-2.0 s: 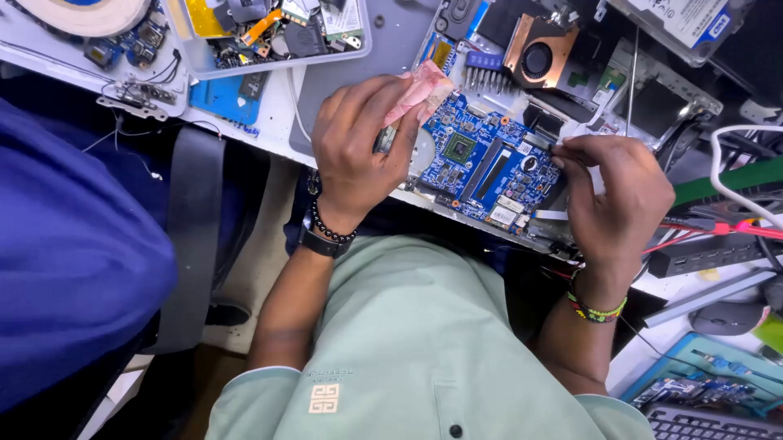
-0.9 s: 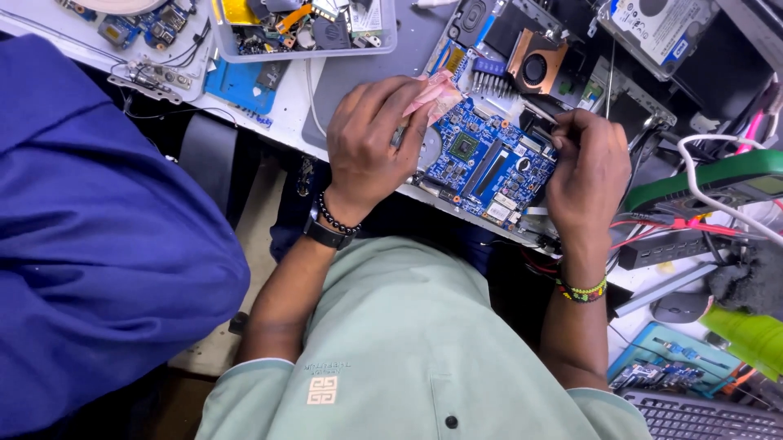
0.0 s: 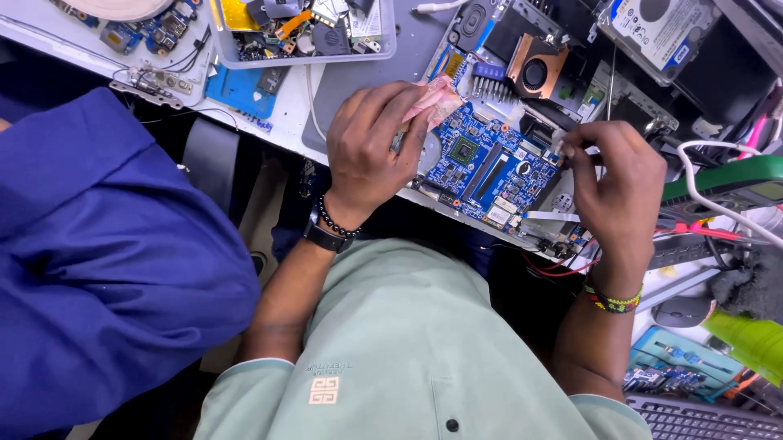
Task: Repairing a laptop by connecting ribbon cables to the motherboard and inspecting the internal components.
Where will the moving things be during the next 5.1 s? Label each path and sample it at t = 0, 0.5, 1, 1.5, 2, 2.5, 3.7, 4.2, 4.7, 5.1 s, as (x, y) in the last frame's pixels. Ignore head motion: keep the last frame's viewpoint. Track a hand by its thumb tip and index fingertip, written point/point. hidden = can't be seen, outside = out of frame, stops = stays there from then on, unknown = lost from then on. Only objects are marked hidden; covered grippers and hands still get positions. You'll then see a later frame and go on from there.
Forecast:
folded pink paper note: (434, 100) (437, 102) (439, 102) (438, 102) (439, 102) (440, 95) (428, 99) (419, 94) (406, 92) (400, 88)
left hand: (426, 105)/(423, 92) (425, 107)/(425, 92) (427, 106)/(427, 90) (426, 106)/(425, 93) (427, 107)/(428, 92) (427, 105)/(431, 84) (421, 108)/(423, 93) (428, 131)/(422, 106) (413, 120)/(407, 98) (404, 120)/(400, 95)
right hand: (578, 147)/(571, 144) (550, 160)/(554, 155) (560, 158)/(559, 161) (559, 155)/(564, 142) (562, 154)/(584, 132) (538, 153)/(542, 155) (538, 208)/(547, 208) (522, 222)/(528, 222) (491, 226)/(556, 166) (500, 227)/(561, 161)

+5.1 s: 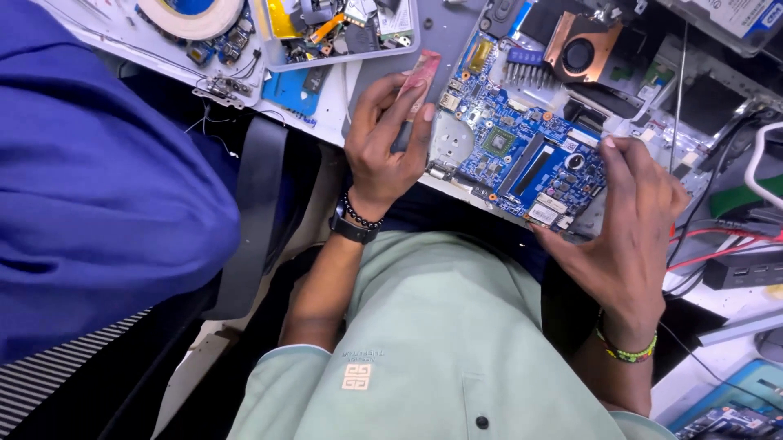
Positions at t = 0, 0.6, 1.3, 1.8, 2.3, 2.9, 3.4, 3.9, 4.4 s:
folded pink paper note: (421, 77) (418, 78) (491, 150) (538, 197) (535, 194) (529, 191) (528, 195) (546, 212) (590, 257)
left hand: (425, 108)/(422, 84) (423, 108)/(419, 86) (495, 195)/(514, 164) (461, 181)/(465, 181) (470, 175)/(466, 173) (472, 170)/(469, 176) (453, 161)/(473, 182) (458, 177)/(460, 149) (476, 165)/(469, 150)
right hand: (531, 220)/(600, 148) (536, 216)/(603, 146) (493, 207)/(509, 186) (567, 168)/(543, 169) (550, 158)/(538, 154) (539, 156)/(532, 151) (538, 159)/(528, 155) (567, 172)/(553, 167) (605, 236)/(617, 205)

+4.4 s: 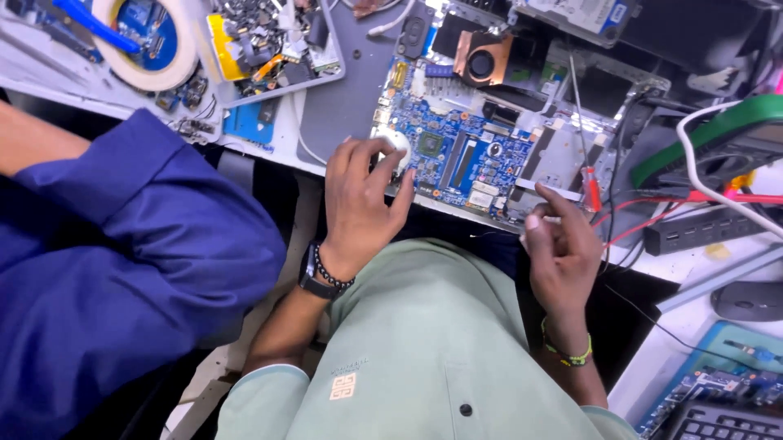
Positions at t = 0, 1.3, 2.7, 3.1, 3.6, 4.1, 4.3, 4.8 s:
blue laptop motherboard: (453, 149) (467, 164) (448, 163) (442, 159) (436, 157) stops
left hand: (411, 168)/(402, 156) (415, 199)/(420, 195) (396, 116)/(393, 100) (391, 100)/(410, 105) (399, 102)/(400, 103) (401, 105)/(396, 104) (406, 108)/(394, 108) (390, 98)/(388, 118)
right hand: (535, 216)/(540, 188) (518, 220)/(526, 213) (505, 208)/(519, 194) (434, 132)/(446, 128) (417, 107)/(437, 115) (412, 107)/(433, 118) (413, 109)/(429, 117) (414, 107)/(429, 123)

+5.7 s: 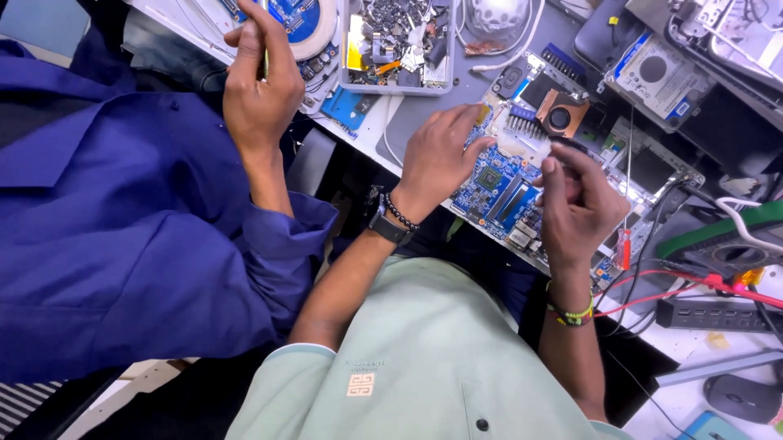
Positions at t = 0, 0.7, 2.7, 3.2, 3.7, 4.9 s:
blue laptop motherboard: (503, 191) (501, 196) hidden (526, 179) stops
folded pink paper note: hidden (605, 233) hidden (437, 129) (470, 120) (460, 125)
left hand: (493, 141)/(482, 108) (488, 111)/(481, 73) unknown
right hand: (553, 158)/(554, 143) (584, 209)/(597, 194) unknown

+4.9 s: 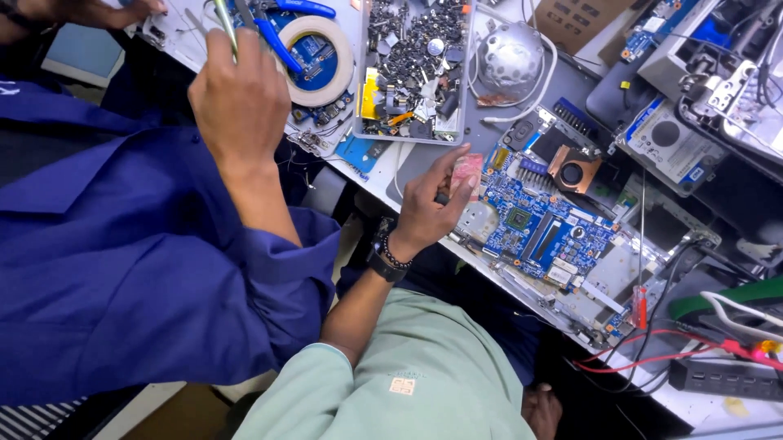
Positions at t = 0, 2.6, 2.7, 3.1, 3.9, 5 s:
blue laptop motherboard: (536, 230) (536, 230) (536, 230) (536, 230) (524, 231) (505, 230)
folded pink paper note: (466, 175) (457, 183) (461, 182) (459, 187) (433, 194) hidden
left hand: (471, 183)/(464, 146) (462, 193)/(460, 159) (465, 196)/(464, 161) (455, 193)/(459, 154) (450, 198)/(445, 174) (426, 186)/(437, 196)

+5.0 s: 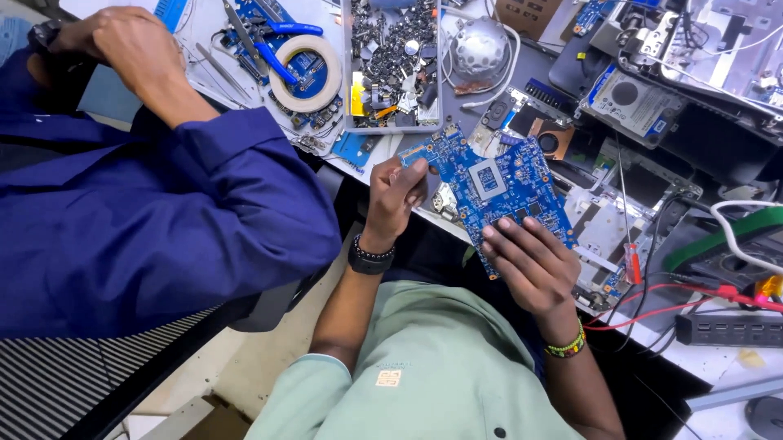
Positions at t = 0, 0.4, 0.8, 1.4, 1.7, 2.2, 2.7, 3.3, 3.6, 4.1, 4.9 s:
blue laptop motherboard: (499, 196) (500, 199) (498, 199) (490, 199) (488, 191) (522, 176) (501, 161) (508, 144) (502, 147) (500, 146) (500, 160)
left hand: (421, 162)/(433, 173) (419, 166)/(432, 178) (421, 164)/(433, 181) (414, 164)/(423, 184) (410, 160)/(416, 186) (413, 153)/(426, 126) (433, 163)/(452, 153) (457, 179)/(453, 134) (454, 177)/(458, 142) (448, 182)/(441, 146) (450, 197)/(443, 159)
right hand: (482, 243)/(483, 256) (484, 248)/(482, 255) (481, 249)/(480, 257) (498, 245)/(489, 238) (520, 231)/(523, 219) (559, 220)/(555, 213) (535, 196)/(535, 189) (547, 178)/(544, 179) (530, 191)/(538, 167) (548, 197)/(553, 175) (557, 206)/(558, 178)

